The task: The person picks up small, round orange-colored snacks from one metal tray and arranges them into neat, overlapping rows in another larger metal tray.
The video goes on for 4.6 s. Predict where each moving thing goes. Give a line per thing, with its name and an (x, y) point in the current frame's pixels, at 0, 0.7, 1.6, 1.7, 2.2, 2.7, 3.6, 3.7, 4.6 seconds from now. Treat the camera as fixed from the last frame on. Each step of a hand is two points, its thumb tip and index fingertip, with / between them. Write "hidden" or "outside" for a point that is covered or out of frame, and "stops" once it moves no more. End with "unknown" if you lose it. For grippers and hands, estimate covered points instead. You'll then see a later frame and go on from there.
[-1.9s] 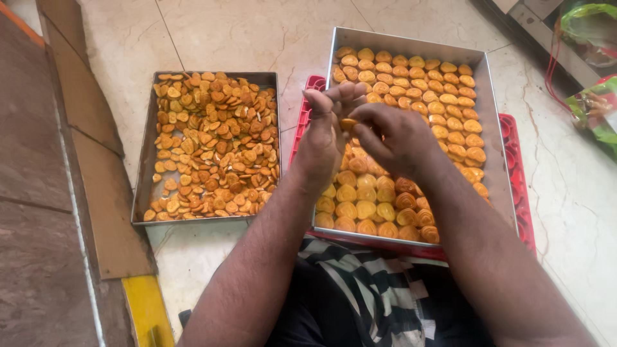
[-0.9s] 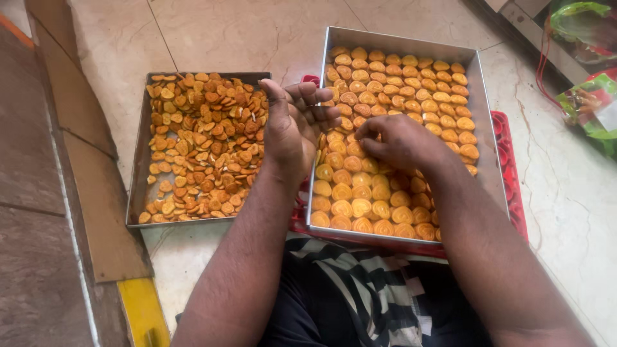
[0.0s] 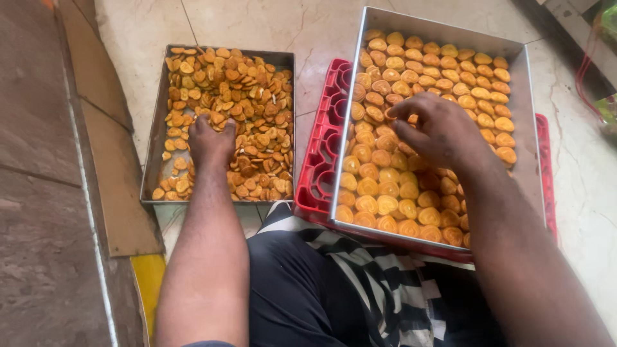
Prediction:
handful of orange snacks: hidden hidden (231, 136) (219, 126) (240, 104) (306, 89) (225, 77) (255, 70) (368, 99)
left hand: (232, 123)/(206, 118) (250, 130)/(229, 112) (243, 139)/(234, 131) (230, 130)/(221, 120) (229, 89)/(222, 92) (296, 60)/(291, 65) (208, 56)/(219, 64) (238, 49)/(243, 54) (396, 90)/(386, 90)
right hand: (393, 126)/(393, 117) (402, 122)/(408, 114) (417, 102)/(422, 98) (416, 101)/(421, 97) (409, 102)/(410, 101) (392, 116)/(392, 115) (385, 122)/(386, 118) (383, 124)/(383, 118) (461, 80)/(451, 74)

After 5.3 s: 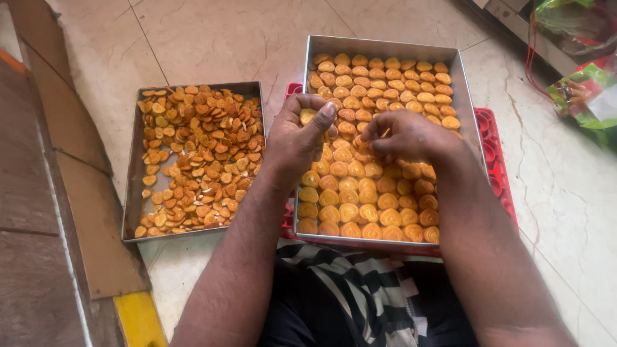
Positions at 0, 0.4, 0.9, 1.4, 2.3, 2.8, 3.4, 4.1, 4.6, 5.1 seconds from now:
handful of orange snacks: (309, 118) (310, 117) (309, 116) (309, 117) (315, 120) (320, 125) (315, 121) (314, 121) (312, 119) hidden
round yellow-orange snack: hidden hidden hidden (323, 126) (347, 119) (382, 145) (381, 156) stops
left hand: (330, 106)/(325, 106) (331, 107)/(327, 107) (329, 104)/(326, 105) (316, 98)/(315, 98) (335, 111)/(334, 112) (340, 116)/(335, 118) (335, 112)/(332, 115) (336, 111)/(332, 115) (326, 102)/(329, 109) (340, 124)/(343, 108)
right hand: (373, 148)/(366, 141) (371, 150)/(365, 144) (372, 155)/(366, 145) (328, 141)/(333, 128) (344, 124)/(340, 111) (390, 143)/(379, 132) (385, 155)/(381, 148) (391, 152)/(387, 146) (397, 166)/(396, 157) (339, 150)/(339, 123)

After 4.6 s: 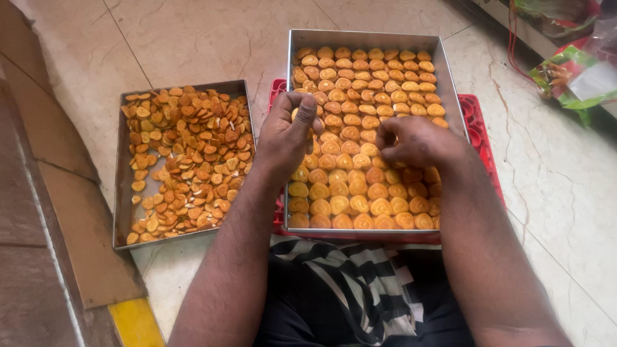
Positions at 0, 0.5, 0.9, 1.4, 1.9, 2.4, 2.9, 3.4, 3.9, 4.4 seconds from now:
handful of orange snacks: (297, 116) hidden hidden hidden hidden hidden hidden (314, 143) (317, 142) hidden
round orange snack: hidden hidden (425, 88) (396, 111) (382, 144) (382, 145) (382, 148) (382, 150) hidden hidden
left hand: (309, 98)/(313, 104) (324, 118)/(328, 103) (333, 115)/(331, 116) (345, 123)/(334, 125) (345, 124)/(334, 125) (344, 122)/(333, 124) (336, 110)/(335, 125) (305, 96)/(328, 118) (297, 95)/(329, 112) (331, 114)/(334, 135)
right hand: (386, 157)/(385, 149) (326, 145)/(324, 118) (413, 102)/(425, 88) (396, 120)/(401, 106) (387, 144)/(391, 140) (391, 147)/(389, 139) (391, 145)/(391, 140) (391, 147)/(391, 142) (367, 135)/(373, 118) (344, 168)/(343, 156)

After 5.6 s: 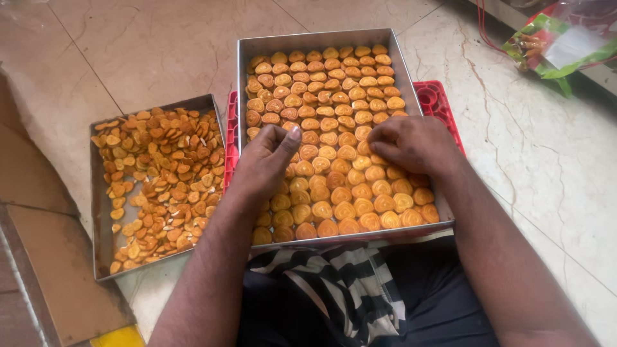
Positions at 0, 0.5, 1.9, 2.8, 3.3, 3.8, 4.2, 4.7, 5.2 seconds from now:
round yellow-orange snack: hidden (292, 146) (385, 143) (382, 146) (383, 145) hidden hidden hidden hidden
handful of orange snacks: hidden hidden hidden hidden hidden hidden (179, 177) (136, 166) (320, 123)
left hand: (298, 129)/(295, 146) (270, 120)/(284, 124) (365, 175)/(362, 178) (367, 178)/(361, 179) (134, 109)/(133, 113) (198, 172)/(175, 161) (202, 180)/(181, 174) (129, 155)/(132, 161) (312, 113)/(319, 120)
right hand: (372, 147)/(373, 142) (388, 136)/(385, 126) (389, 143)/(388, 136) (389, 144)/(388, 138) (399, 138)/(398, 130) (408, 143)/(405, 139) (401, 141)/(401, 134) (401, 145)/(402, 136) (399, 163)/(400, 136)

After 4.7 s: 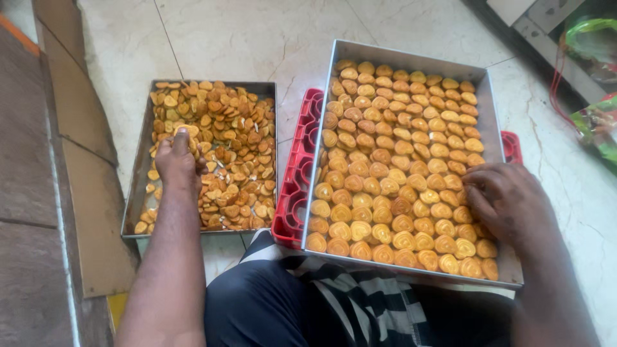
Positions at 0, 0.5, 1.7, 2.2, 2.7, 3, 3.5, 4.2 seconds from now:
handful of orange snacks: (190, 141) (416, 153) (421, 200) (420, 205) (423, 205) stops
round orange snack: hidden hidden (551, 183) (483, 174) (490, 172) (485, 176) (479, 180) (467, 180)
left hand: (187, 129)/(186, 135) (416, 143)/(411, 149) (429, 177)/(420, 189) (427, 182)/(418, 190) (431, 185)/(421, 197) stops
right hand: (469, 190)/(472, 181) (477, 212)/(487, 186) (549, 191)/(555, 187) (489, 182)/(493, 173) (503, 180)/(495, 165) (496, 189)/(498, 164) (487, 181)/(492, 169) (475, 179)/(474, 174)

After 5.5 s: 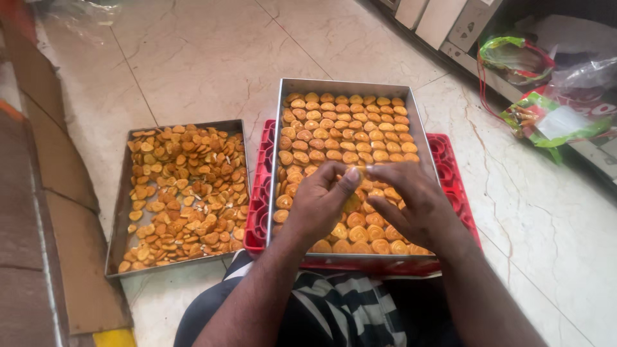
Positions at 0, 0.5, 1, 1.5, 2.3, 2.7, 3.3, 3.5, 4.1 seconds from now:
handful of orange snacks: (353, 191) (244, 156) (240, 153) (241, 154) (269, 159) (275, 168) stops
round orange snack: (363, 172) (310, 121) (302, 159) (299, 165) hidden hidden hidden hidden hidden
round orange snack: hidden hidden hidden hidden (276, 151) (269, 139) (324, 121) (323, 146) (316, 165)
left hand: (353, 170)/(354, 179) (235, 127)/(250, 139) (221, 126)/(233, 137) (224, 128)/(236, 138) (254, 128)/(265, 141) (272, 135)/(285, 138) (287, 141)/(291, 146) stops
right hand: (373, 197)/(373, 167) (309, 121)/(309, 116) (304, 157)/(305, 152) (302, 164)/(304, 159) (287, 164)/(286, 151) (280, 164)/(279, 134) (330, 120)/(333, 116) (326, 144)/(322, 133) (318, 162)/(322, 159)

